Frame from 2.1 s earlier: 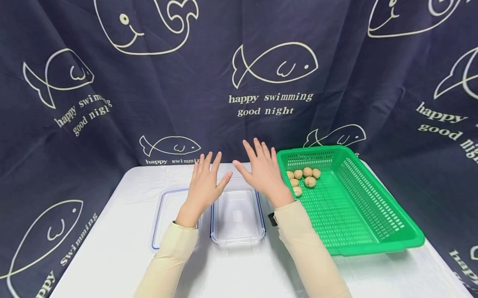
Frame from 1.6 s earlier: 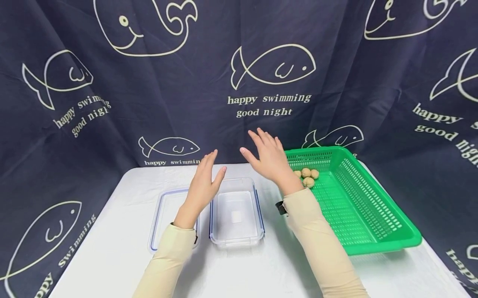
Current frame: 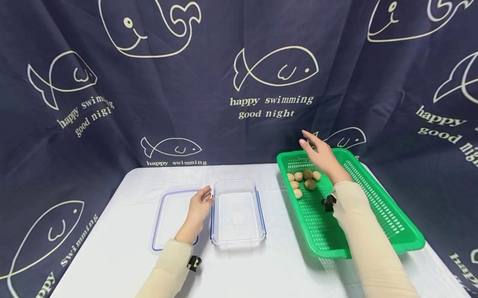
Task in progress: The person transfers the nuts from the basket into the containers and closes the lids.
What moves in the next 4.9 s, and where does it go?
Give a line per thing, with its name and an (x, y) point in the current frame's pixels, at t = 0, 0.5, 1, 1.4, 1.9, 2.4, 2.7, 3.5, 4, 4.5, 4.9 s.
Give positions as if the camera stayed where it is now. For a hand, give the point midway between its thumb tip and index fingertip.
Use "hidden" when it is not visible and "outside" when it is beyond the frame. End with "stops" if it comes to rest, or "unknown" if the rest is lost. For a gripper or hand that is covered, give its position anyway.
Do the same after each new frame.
walnut: (317, 175) (317, 175) (317, 175) (317, 175) (316, 175) (316, 175) (316, 175) (318, 168) (317, 162) (309, 154) (301, 149)
right hand: (307, 135) (320, 146) (324, 161) (324, 170) (323, 174) unknown

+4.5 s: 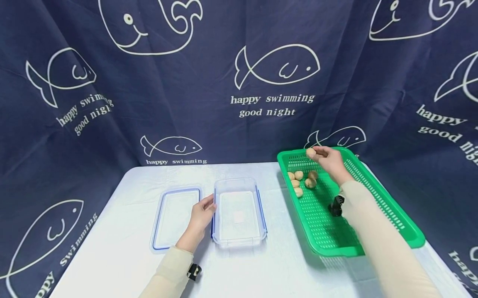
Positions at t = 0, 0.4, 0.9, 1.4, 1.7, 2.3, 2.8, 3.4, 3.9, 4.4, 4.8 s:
walnut: (311, 153) (303, 148) (287, 145) (267, 149) (254, 155) (234, 179) (227, 195) (224, 201) (222, 207) stops
right hand: (317, 150) (310, 145) (296, 143) (274, 148) (260, 155) (239, 179) (232, 195) (229, 202) (227, 207) stops

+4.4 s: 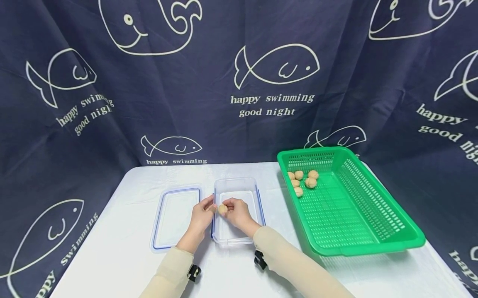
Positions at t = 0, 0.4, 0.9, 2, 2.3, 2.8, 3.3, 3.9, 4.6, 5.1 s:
right hand: (226, 210) (227, 210) (227, 205) (238, 157) (257, 145) (290, 142) (309, 149) (316, 159) (318, 174) (317, 180)

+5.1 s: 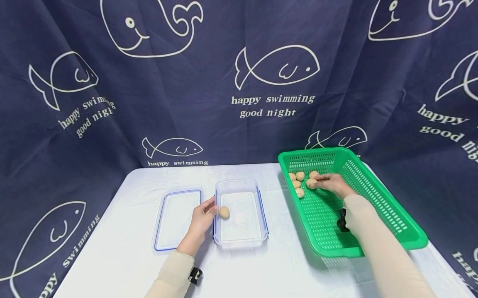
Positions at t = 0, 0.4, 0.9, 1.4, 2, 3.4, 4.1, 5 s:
walnut: (311, 184) (312, 184) (312, 183) (312, 177) (308, 170) (280, 150) (246, 168) (228, 198)
right hand: (318, 181) (318, 182) (318, 181) (318, 176) (314, 168) (287, 149) (252, 168) (233, 199)

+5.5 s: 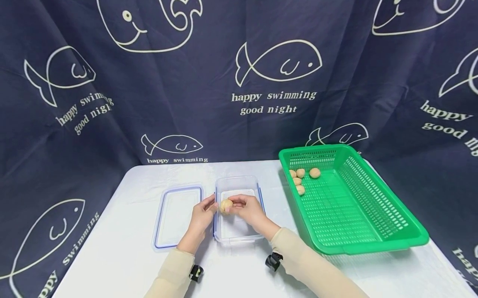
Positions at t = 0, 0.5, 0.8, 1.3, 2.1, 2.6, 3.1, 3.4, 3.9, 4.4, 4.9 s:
walnut: (226, 205) (225, 213) (225, 217) (225, 224) stops
right hand: (231, 206) (230, 213) (229, 218) (230, 225) (230, 220) (229, 202) (232, 174) (242, 159) (272, 142) (296, 150) (305, 162)

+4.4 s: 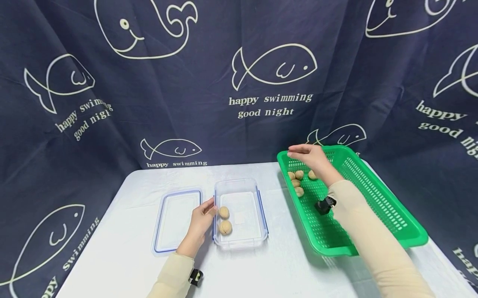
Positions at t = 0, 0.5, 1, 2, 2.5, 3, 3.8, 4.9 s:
walnut: (296, 183) (296, 183) (296, 183) (296, 183) (296, 182) (300, 176) (296, 166) (265, 160)
right hand: (293, 152) (303, 163) (304, 173) (299, 185) (302, 182) (306, 176) (305, 164) (272, 158)

